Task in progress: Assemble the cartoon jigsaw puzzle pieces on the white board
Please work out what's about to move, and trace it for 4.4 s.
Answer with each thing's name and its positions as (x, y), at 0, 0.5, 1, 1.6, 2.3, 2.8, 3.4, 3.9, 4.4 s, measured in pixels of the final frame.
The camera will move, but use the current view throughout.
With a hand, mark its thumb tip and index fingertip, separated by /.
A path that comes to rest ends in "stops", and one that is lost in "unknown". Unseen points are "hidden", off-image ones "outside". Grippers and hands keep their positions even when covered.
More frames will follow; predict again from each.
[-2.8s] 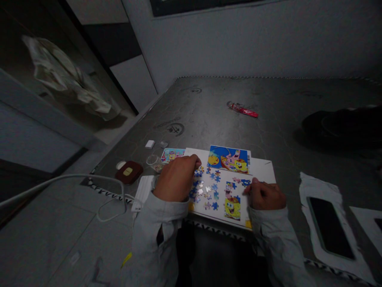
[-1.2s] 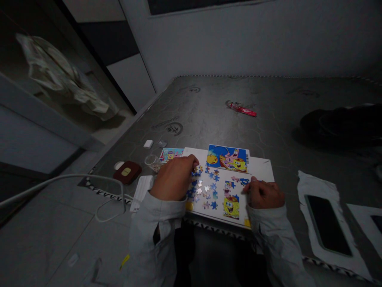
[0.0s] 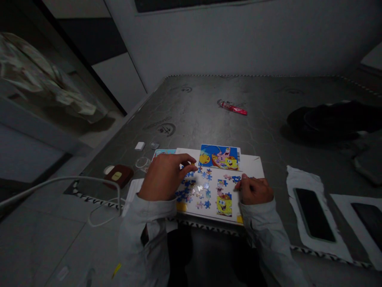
small yellow jigsaw piece: (196, 166) (192, 159) (191, 158) (188, 156) (186, 154) (189, 154) (188, 153) (192, 152) (189, 155)
left hand: (192, 167)/(194, 164) (191, 160)/(193, 158) (191, 158)/(194, 156) (185, 149)/(190, 154) (182, 148)/(190, 152) (185, 150)/(191, 151) (183, 150)/(186, 148) (188, 155)/(192, 152) (186, 158)/(189, 155)

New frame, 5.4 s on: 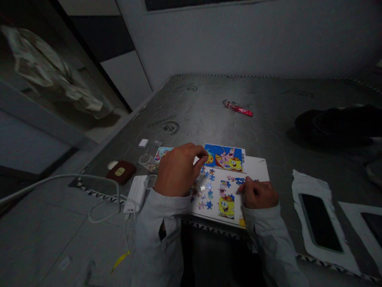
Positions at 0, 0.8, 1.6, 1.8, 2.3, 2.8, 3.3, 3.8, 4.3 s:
small yellow jigsaw piece: (207, 157) (202, 168) (194, 164) hidden hidden hidden hidden hidden hidden
left hand: (203, 159)/(205, 159) (199, 169)/(201, 169) (191, 163)/(192, 164) (189, 161)/(190, 164) (185, 163)/(189, 165) (199, 173)/(202, 172) (200, 175)/(201, 172) (205, 168)/(200, 169) (211, 194)/(205, 200)

